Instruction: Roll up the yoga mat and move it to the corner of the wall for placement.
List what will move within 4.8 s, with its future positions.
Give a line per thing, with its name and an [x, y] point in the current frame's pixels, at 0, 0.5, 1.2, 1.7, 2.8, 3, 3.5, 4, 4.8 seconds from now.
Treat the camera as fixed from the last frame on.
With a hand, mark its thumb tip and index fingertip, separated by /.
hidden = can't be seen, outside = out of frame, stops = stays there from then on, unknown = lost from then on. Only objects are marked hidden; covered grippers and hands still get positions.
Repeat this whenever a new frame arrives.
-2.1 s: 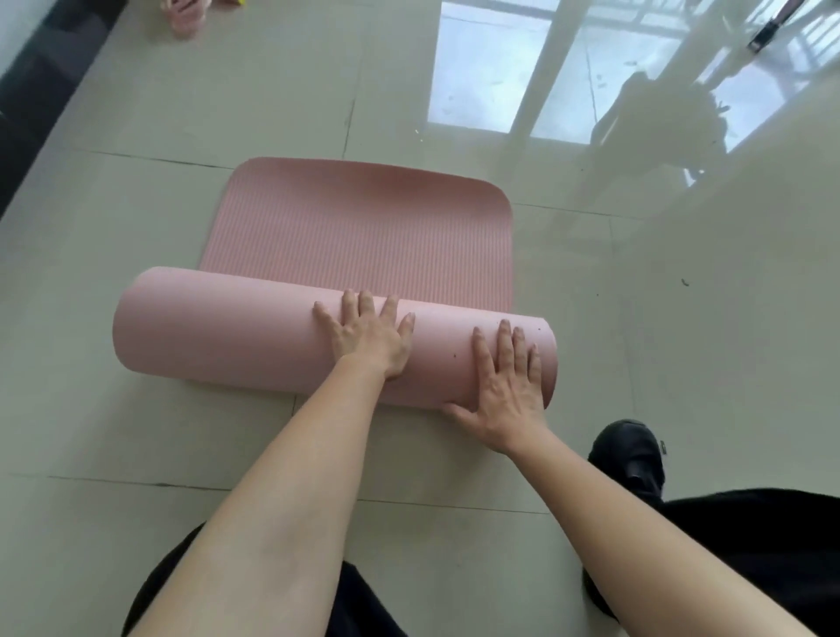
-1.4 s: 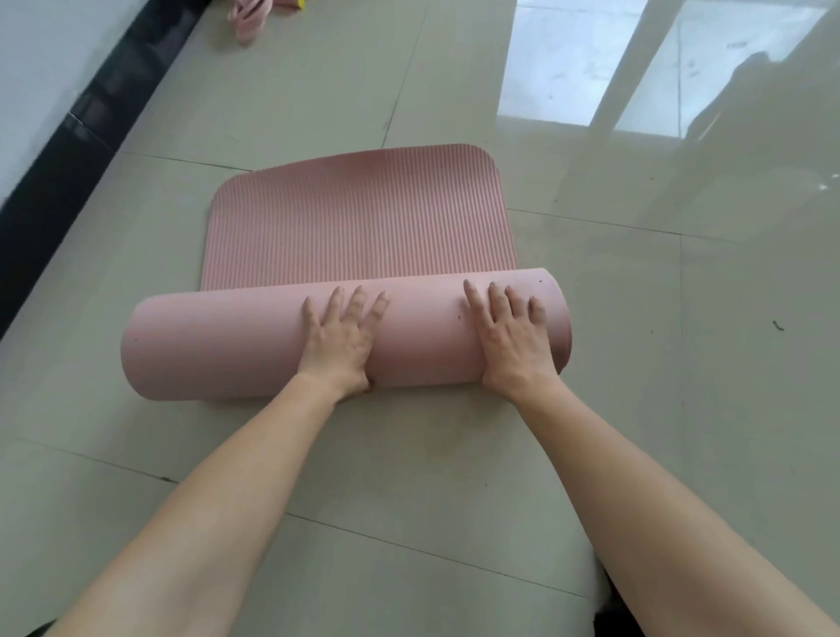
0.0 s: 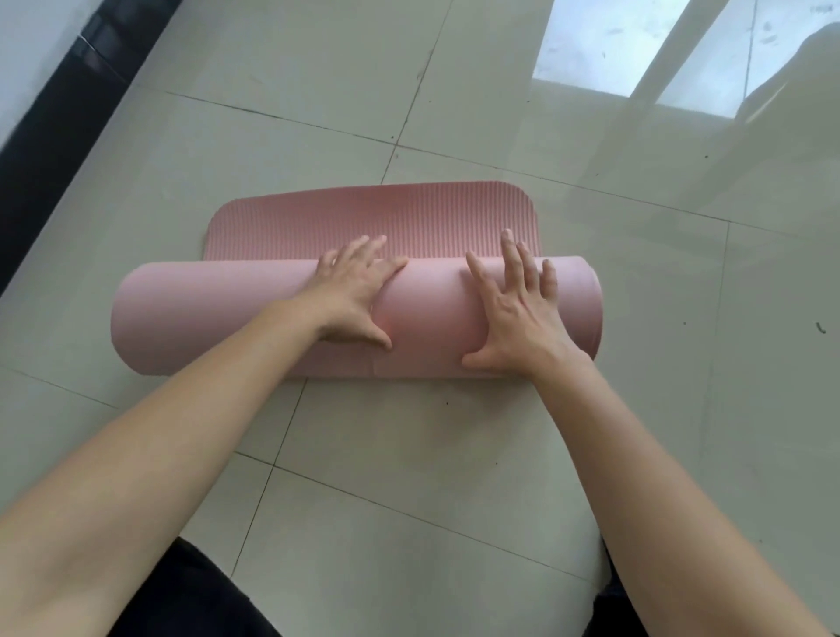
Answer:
pink yoga mat: [360, 305] [349, 246] [348, 242] [360, 208] outside outside outside outside outside
left hand: [392, 344]/[401, 254] [387, 301]/[387, 197] [391, 309]/[407, 201] [435, 292]/[455, 196] [558, 133]/outside unknown
right hand: [463, 358]/[477, 249] [459, 278]/[481, 210] [506, 255]/[538, 266] [497, 323]/[536, 291] unknown

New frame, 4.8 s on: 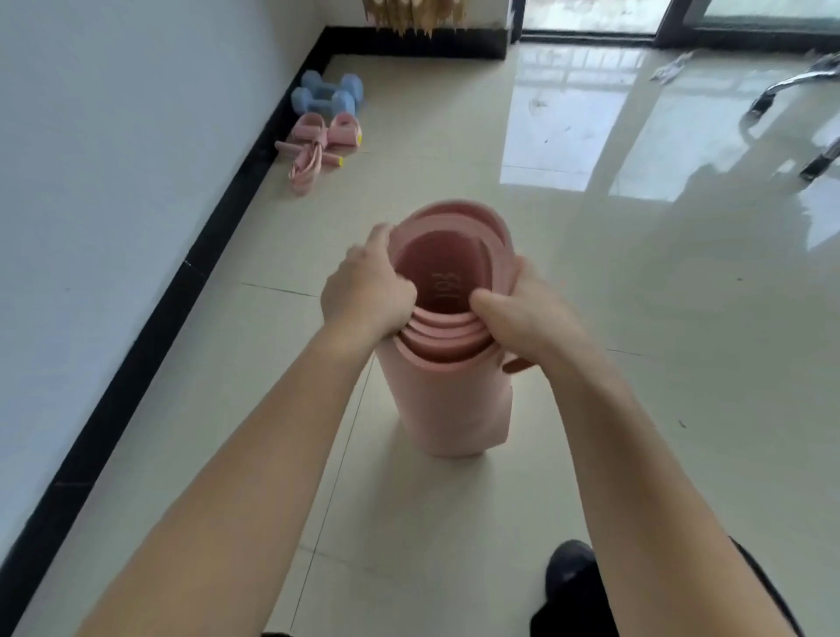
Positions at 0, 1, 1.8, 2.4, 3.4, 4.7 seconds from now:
pink yoga mat: [446, 335] hidden outside outside outside outside

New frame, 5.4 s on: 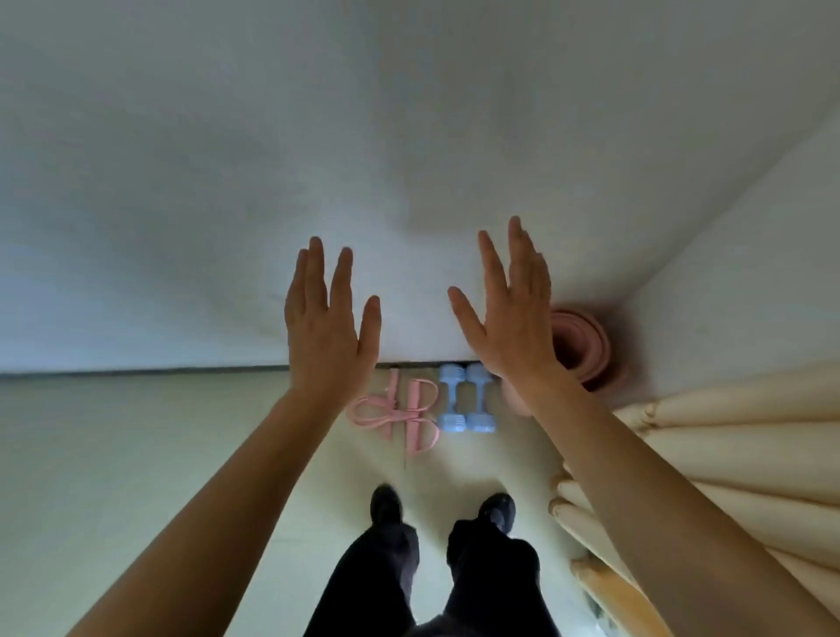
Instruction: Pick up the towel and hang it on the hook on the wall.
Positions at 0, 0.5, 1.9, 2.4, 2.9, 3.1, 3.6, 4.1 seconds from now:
left hand: [370, 298]/[343, 254] outside unknown
right hand: [456, 286]/[488, 234] outside outside outside outside outside outside outside

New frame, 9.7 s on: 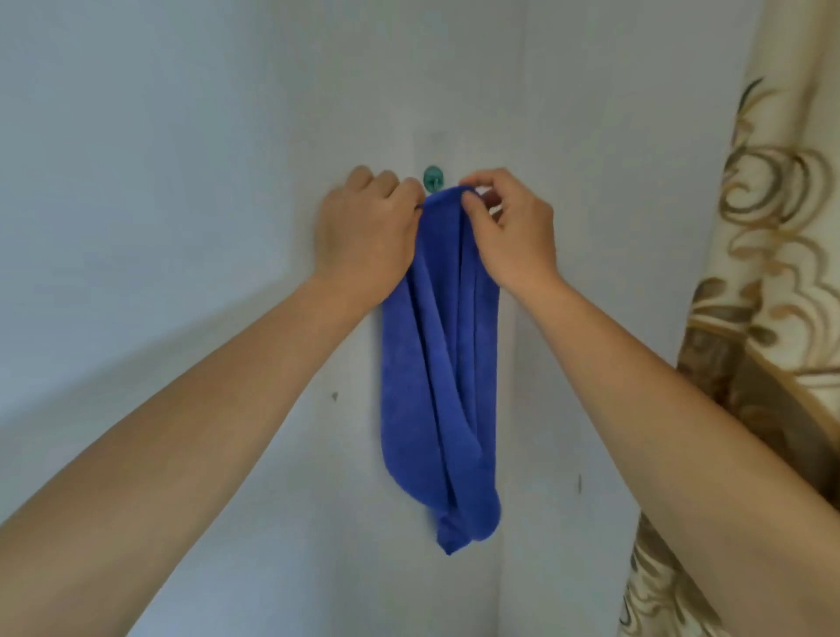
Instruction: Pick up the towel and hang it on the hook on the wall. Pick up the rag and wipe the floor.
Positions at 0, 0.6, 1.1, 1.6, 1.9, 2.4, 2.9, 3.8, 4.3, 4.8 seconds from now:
blue towel: [441, 361] [439, 379] [460, 379] hidden hidden hidden hidden hidden hidden hidden
left hand: [405, 207]/[401, 209] [411, 231]/[404, 238] outside unknown
right hand: [472, 195]/[463, 187] [469, 258]/[458, 244] [348, 601]/[350, 530] unknown

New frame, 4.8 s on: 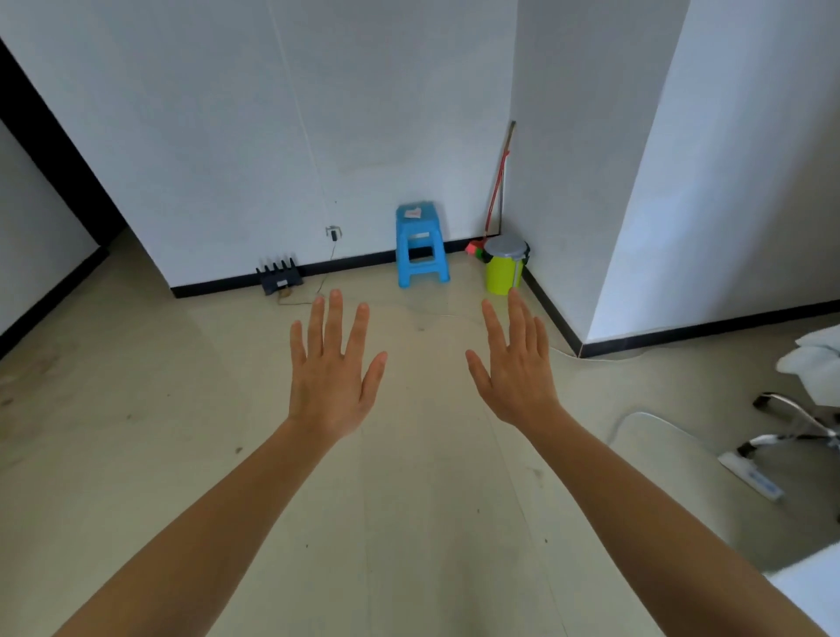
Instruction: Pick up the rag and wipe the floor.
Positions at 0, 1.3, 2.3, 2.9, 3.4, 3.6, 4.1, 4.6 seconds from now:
whitish rag: [413, 213] [413, 213] [413, 213] [415, 219] [435, 189] [436, 173] [414, 161] [368, 181]
left hand: [380, 357]/[359, 310] [376, 147]/[370, 137] [394, 185]/[394, 182] [395, 218]/[401, 219] [410, 184]/[414, 182] [415, 171]/[421, 168] [406, 133]/[428, 152] [380, 164]/[380, 164]
right hand: [472, 353]/[492, 305] [417, 157]/[425, 142] [415, 187]/[418, 186] [419, 216]/[419, 219] [441, 181]/[441, 183] [442, 165]/[440, 166] [424, 152]/[422, 156] [369, 187]/[371, 191]

